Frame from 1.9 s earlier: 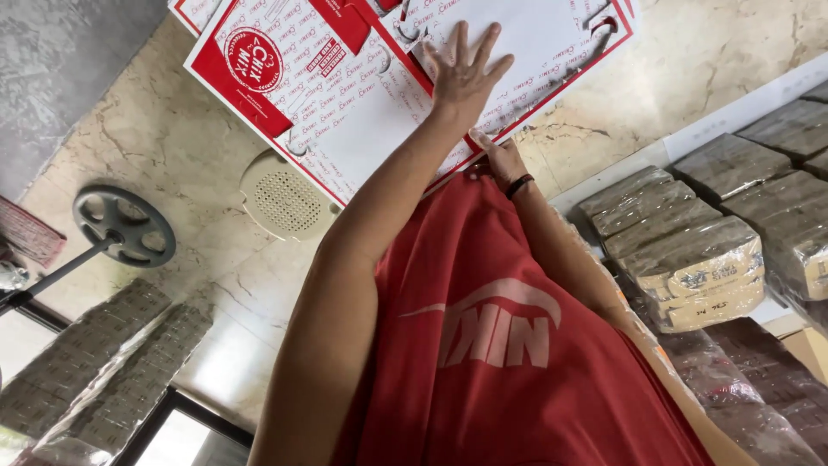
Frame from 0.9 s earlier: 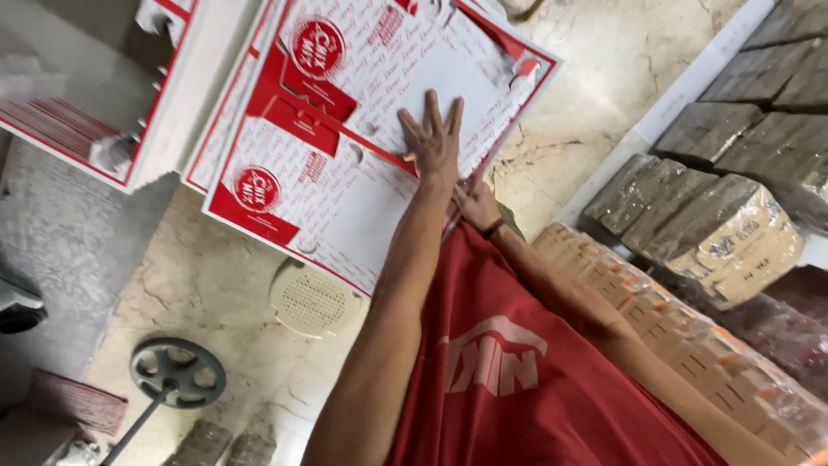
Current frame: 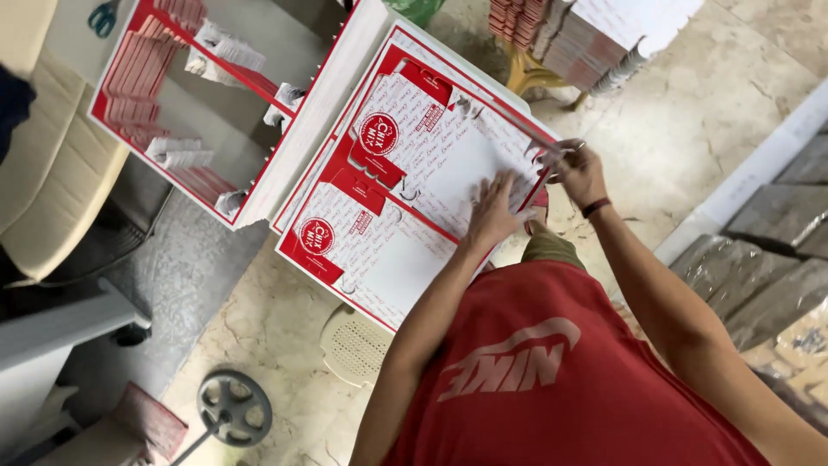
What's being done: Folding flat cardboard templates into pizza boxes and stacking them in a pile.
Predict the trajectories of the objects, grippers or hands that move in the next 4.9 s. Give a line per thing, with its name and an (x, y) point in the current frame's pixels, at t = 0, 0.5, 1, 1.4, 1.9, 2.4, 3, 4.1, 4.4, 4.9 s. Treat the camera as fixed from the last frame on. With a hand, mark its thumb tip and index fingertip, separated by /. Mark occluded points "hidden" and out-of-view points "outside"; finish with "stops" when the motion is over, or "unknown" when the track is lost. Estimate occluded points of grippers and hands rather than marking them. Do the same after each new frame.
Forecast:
red-and-white die-cut box blanks: (442, 153) (443, 145) (440, 133) (471, 135) outside outside outside (605, 29) (605, 29) hidden
red-and-white die-cut box blanks: (365, 252) (365, 252) (365, 252) (365, 252) (365, 252) (365, 252) (365, 252) (372, 250) (367, 251) (383, 253)
red-edged cardboard offcut frame: (401, 207) (405, 207) (402, 207) (406, 199) (410, 199) (404, 194) (404, 194) (399, 201) (397, 210) (419, 222)
left hand: (534, 215)/(512, 174) (515, 226)/(507, 221) (499, 244)/(491, 238) (501, 245)/(497, 240) (560, 170)/(536, 157) outside outside (419, 339)/(406, 344) (405, 346)/(378, 339) (434, 262)/(395, 236)
right hand: (550, 163)/(551, 151) (545, 169)/(538, 182) (505, 167)/(511, 158) (539, 132)/(544, 141) outside outside outside (474, 228)/(476, 234) (466, 255)/(467, 251) (469, 260)/(472, 255)

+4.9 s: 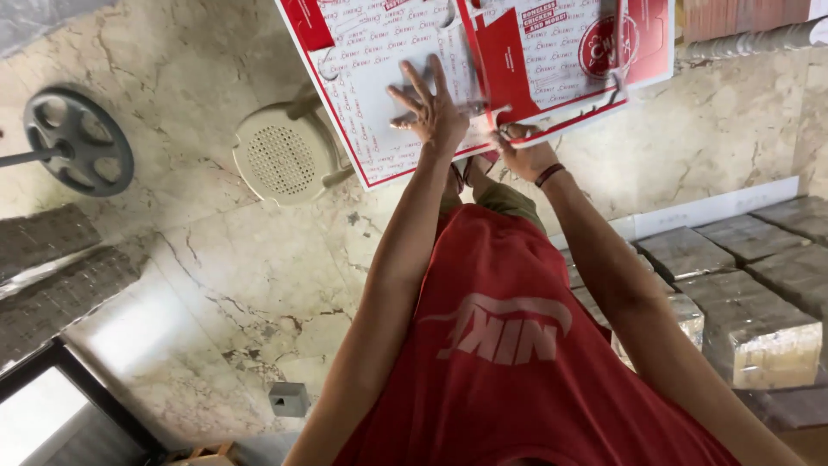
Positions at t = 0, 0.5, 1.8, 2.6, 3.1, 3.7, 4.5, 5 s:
red-and-white die-cut box blanks: (392, 65) (390, 66) (395, 102) (393, 93) (402, 87) (386, 53) (383, 36) (385, 40)
red-edged cardboard offcut frame: (475, 52) (475, 52) (466, 106) (485, 117) (487, 113) (466, 19) (467, 5) (464, 1)
left hand: (448, 115)/(430, 51) (465, 127)/(443, 61) (366, 136)/(419, 113) (359, 132)/(413, 115) (360, 125)/(417, 121) (340, 89)/(303, 38) (322, 94)/(314, 48) (319, 90)/(302, 26)
right hand: (493, 135)/(495, 132) (493, 135)/(499, 152) (407, 169)/(403, 178) (367, 174)/(358, 179) (363, 175)/(353, 187) (628, 96)/(648, 113) (633, 65)/(666, 70) outside

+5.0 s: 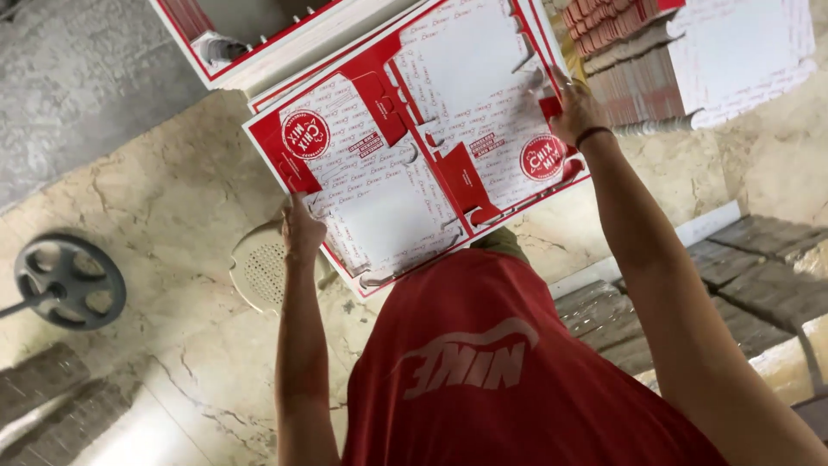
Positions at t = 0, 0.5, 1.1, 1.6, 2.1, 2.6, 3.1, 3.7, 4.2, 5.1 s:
red-edged cardboard offcut frame: (422, 145) (421, 142) (422, 136) (400, 35) outside outside outside outside outside outside
left hand: (312, 228)/(292, 181) (306, 220)/(298, 188) (309, 227)/(288, 190) (223, 154)/(207, 94) outside outside outside outside outside (303, 189)/(260, 181)
right hand: (555, 118)/(557, 65) (567, 70)/(540, 44) (602, 58)/(567, 28) outside outside outside outside outside unknown

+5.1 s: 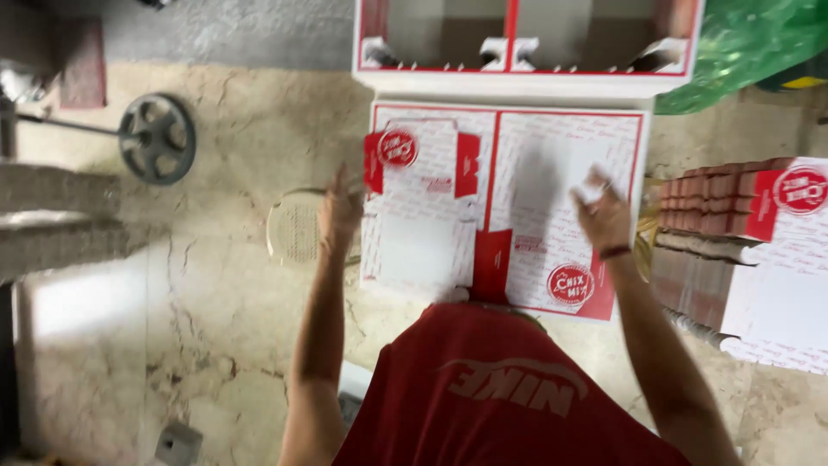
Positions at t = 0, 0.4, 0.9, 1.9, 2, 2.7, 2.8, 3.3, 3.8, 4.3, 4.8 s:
red-and-white die-cut box blanks: (418, 207) (421, 209) (424, 228) (821, 267) (798, 266) (799, 255) (807, 253) (777, 284) stops
batch of printed two-template cardboard sheets: (494, 207) (494, 207) (494, 207) (494, 207) (494, 207) (494, 207) (494, 207) (486, 203) (470, 201) (473, 200) (476, 193)
left hand: (367, 186)/(342, 161) (380, 275)/(364, 257) (379, 288)/(374, 283) (706, 307)/(712, 299) (743, 265)/(692, 219) (748, 183)/(741, 150) (735, 186)/(752, 139) (490, 314)/(492, 304) (367, 260)/(341, 239) (364, 257)/(344, 244) (371, 263)/(347, 241)
right hand: (571, 193)/(585, 172) (466, 279)/(477, 268) (476, 264)/(494, 260) outside outside (826, 342)/outside outside (597, 297)/(605, 297) (588, 291)/(603, 294) (585, 290)/(597, 291) (585, 292)/(603, 295)

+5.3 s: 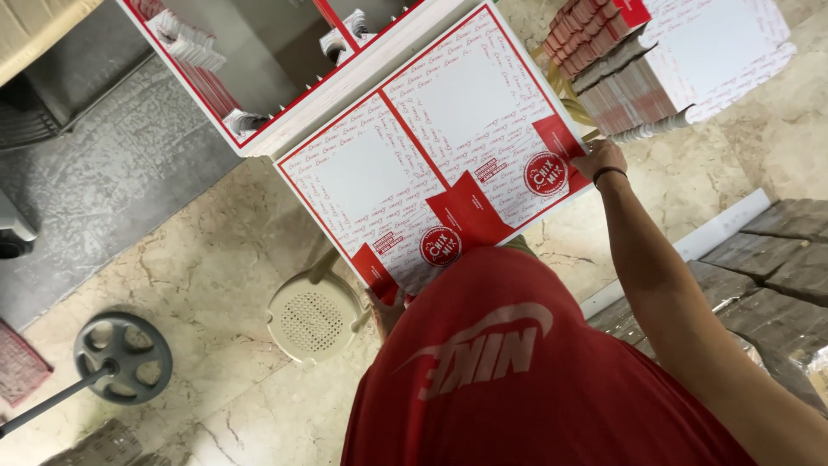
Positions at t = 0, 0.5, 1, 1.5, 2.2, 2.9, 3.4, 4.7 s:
batch of printed two-template cardboard sheets: (433, 162) (431, 159) (434, 160) (436, 156) (425, 164) (430, 191) (433, 200) (434, 206)
left hand: (401, 288)/(363, 287) (381, 302)/(342, 299) (410, 281)/(371, 280) (400, 285)/(364, 284) (375, 303)/(352, 294) (542, 198)/(511, 164) (532, 180)/(534, 122) (526, 146)/(521, 106)
right hand: (573, 163)/(585, 152) (578, 164)/(584, 152) (575, 159)/(592, 143) (570, 149)/(577, 146) (571, 186)/(570, 192) (576, 193)/(599, 198) (573, 190)/(608, 196) (564, 126)/(565, 156)

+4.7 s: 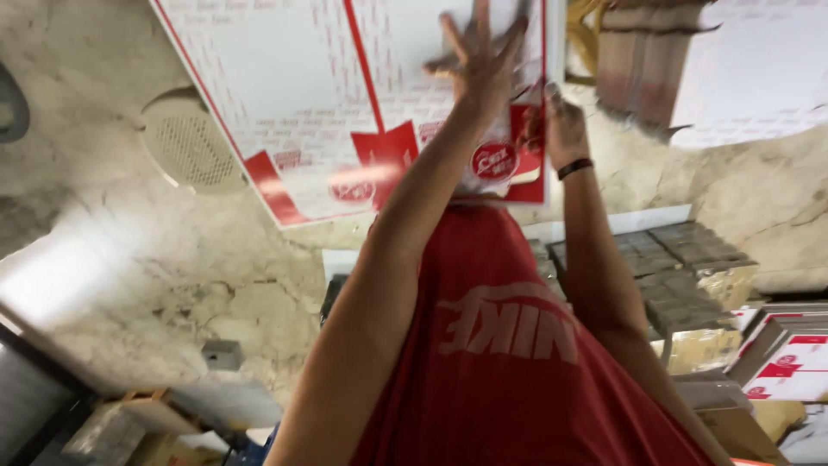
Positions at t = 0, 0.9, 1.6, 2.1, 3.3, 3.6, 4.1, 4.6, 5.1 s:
batch of printed two-template cardboard sheets: (370, 91) (378, 118) (378, 133) (392, 117) (378, 118) (370, 115) (388, 148) (379, 159) (368, 126)
left hand: (502, 77)/(522, 20) (415, 146)/(444, 94) (400, 130)/(439, 90) (396, 156)/(404, 100) (370, 149)/(374, 91) (343, 134)/(369, 81) (311, 184)/(324, 131) (298, 179)/(322, 135) (270, 196)/(263, 188)
right hand: (549, 83)/(529, 121) (439, 191)/(427, 207) (402, 202)/(401, 190) (382, 212)/(384, 213) (391, 201)/(388, 189) (381, 204)/(383, 206) (336, 216)/(334, 211) (307, 234)/(306, 242) (306, 253)/(321, 258)

